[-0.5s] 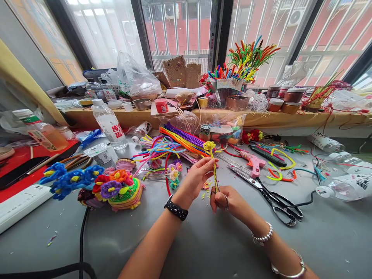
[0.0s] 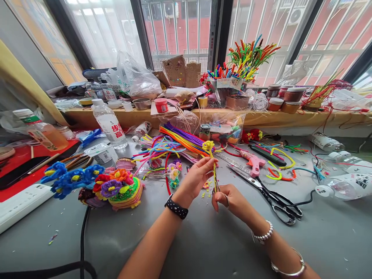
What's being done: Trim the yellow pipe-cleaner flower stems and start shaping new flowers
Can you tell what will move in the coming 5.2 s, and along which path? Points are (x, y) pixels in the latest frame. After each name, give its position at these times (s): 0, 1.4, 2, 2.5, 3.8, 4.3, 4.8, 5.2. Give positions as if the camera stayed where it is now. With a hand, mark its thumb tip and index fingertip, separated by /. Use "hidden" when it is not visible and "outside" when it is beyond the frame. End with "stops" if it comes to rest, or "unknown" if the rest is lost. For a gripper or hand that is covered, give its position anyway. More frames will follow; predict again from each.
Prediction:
yellow pipe-cleaner flower: (209, 150) (205, 150) (221, 162) (216, 156) (203, 154) (208, 157) (204, 154) (201, 153)
left hand: (215, 161)/(216, 161) (208, 160)/(211, 163) (219, 175)/(222, 181) (216, 169)/(219, 174) (203, 156)/(207, 155) (209, 160)/(212, 160) (205, 157)/(207, 156) (202, 155)/(204, 154)
right hand: (214, 194)/(216, 214) (211, 187)/(216, 211) (216, 186)/(214, 214) (220, 187)/(219, 204) (223, 196)/(207, 209) (218, 202)/(209, 211) (211, 195)/(212, 209) (214, 188)/(214, 207)

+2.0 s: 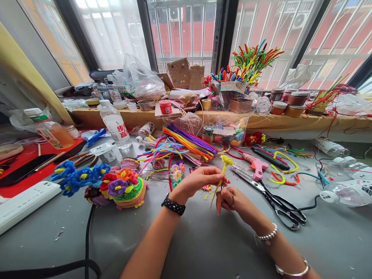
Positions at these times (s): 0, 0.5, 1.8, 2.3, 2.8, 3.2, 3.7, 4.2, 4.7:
yellow pipe-cleaner flower: (226, 164) (221, 158) (208, 156) (212, 159) (208, 156) (206, 155) (213, 160) (211, 158) (210, 157)
left hand: (223, 178)/(227, 183) (220, 171)/(224, 176) (207, 158)/(211, 157) (213, 162)/(216, 162) (210, 159)/(211, 158) (207, 157)/(208, 156) (214, 162)/(216, 162) (212, 161)/(214, 159) (211, 160)/(212, 159)
right hand: (220, 188)/(217, 216) (225, 189)/(223, 206) (228, 198)/(211, 211) (223, 204)/(213, 212) (216, 196)/(215, 211) (218, 190)/(217, 209) (225, 201)/(212, 215) (220, 197)/(216, 213) (217, 196)/(219, 213)

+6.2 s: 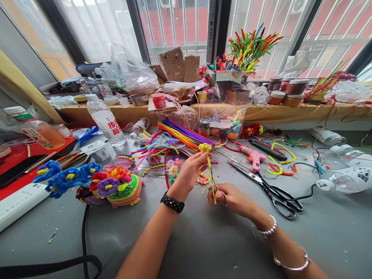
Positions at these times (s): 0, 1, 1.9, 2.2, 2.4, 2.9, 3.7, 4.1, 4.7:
yellow pipe-cleaner flower: (206, 152) (204, 150) (209, 152) (208, 151) (205, 150) (205, 149) (203, 148) (202, 147) (198, 147)
small silver scissors: (213, 186) (217, 177) (216, 181) (216, 182) (218, 178) (229, 173) (214, 190) stops
left hand: (207, 155)/(210, 154) (205, 153)/(208, 153) (210, 157)/(211, 156) (208, 155)/(210, 154) (206, 153)/(208, 151) (208, 154)/(209, 152) (206, 153)/(205, 153) (205, 152)/(205, 154) (202, 151)/(200, 151)
right hand: (216, 192)/(213, 208) (216, 184)/(219, 204) (214, 187)/(219, 206) (212, 186)/(222, 205) (213, 183)/(220, 202) (216, 178)/(216, 191) (223, 200)/(210, 218) (217, 197)/(216, 216) (212, 192)/(221, 215)

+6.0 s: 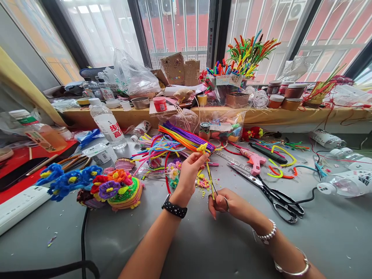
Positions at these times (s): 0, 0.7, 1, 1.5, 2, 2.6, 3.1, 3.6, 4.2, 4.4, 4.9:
left hand: (208, 156)/(207, 157) (204, 154)/(203, 155) (206, 155)/(205, 157) (212, 159)/(209, 162) (207, 156)/(205, 161) (207, 156)/(205, 159) (213, 161)/(209, 165) (210, 159)/(208, 161) (213, 160)/(209, 165) (213, 160)/(210, 165) (210, 158)/(208, 160)
right hand: (217, 196)/(215, 219) (210, 197)/(221, 220) (219, 193)/(212, 219) (218, 195)/(212, 219) (213, 195)/(217, 219) (214, 192)/(218, 216) (218, 192)/(213, 216) (214, 192)/(221, 216) (218, 196)/(212, 216) (218, 195)/(215, 218) (214, 191)/(221, 215)

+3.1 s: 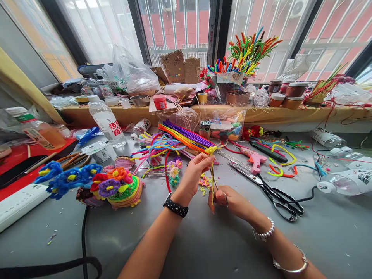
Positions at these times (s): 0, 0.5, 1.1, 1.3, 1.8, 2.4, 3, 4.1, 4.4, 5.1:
yellow pipe-cleaner flower: (211, 153) (207, 151) (211, 154) (210, 154) (207, 152) (209, 152) (201, 156) (209, 165) stops
small silver scissors: (214, 186) (216, 185) (215, 186) (216, 186) (216, 184) (215, 186) (233, 176) (226, 189) (225, 189) (221, 192)
left hand: (214, 159)/(210, 164) (210, 157)/(208, 160) (213, 159)/(210, 163) (214, 159)/(211, 164) (210, 157)/(208, 159) (213, 158)/(211, 162) (202, 160)/(201, 165) (204, 171)/(205, 174) (206, 171)/(208, 172) (206, 168)/(206, 169)
right hand: (218, 191)/(214, 215) (214, 191)/(221, 214) (219, 194)/(212, 215) (219, 194)/(215, 216) (214, 189)/(221, 213) (213, 191)/(215, 214) (225, 179)/(238, 188) (229, 196)/(239, 209) (227, 195)/(236, 206) (224, 196)/(234, 207)

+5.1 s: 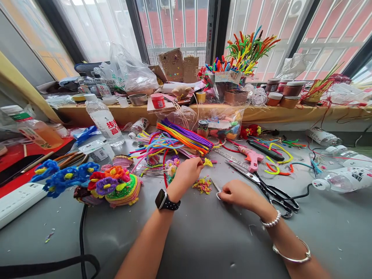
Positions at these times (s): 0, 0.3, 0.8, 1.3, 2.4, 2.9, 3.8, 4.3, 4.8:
yellow pipe-cleaner flower: (207, 163) (205, 162) (205, 161) (205, 162) (204, 176) (215, 181) (214, 187) (203, 151) (205, 154)
small silver scissors: (219, 190) (221, 188) (219, 185) (227, 194) (246, 204) (248, 193) (244, 207) (223, 181) (214, 176)
left hand: (204, 166)/(204, 168) (200, 166)/(200, 168) (200, 165)/(201, 167) (199, 166)/(198, 172) (201, 178)/(199, 182) (211, 183)/(210, 187) (211, 191)/(210, 194) (204, 158)/(205, 159) (210, 161)/(208, 160)
right hand: (221, 194)/(231, 205) (225, 193)/(234, 204) (220, 189)/(229, 201) (232, 199)/(242, 210) (263, 213)/(264, 220) (261, 198)/(263, 203) (256, 211)/(260, 220) (226, 188)/(230, 196) (210, 182)/(211, 189)

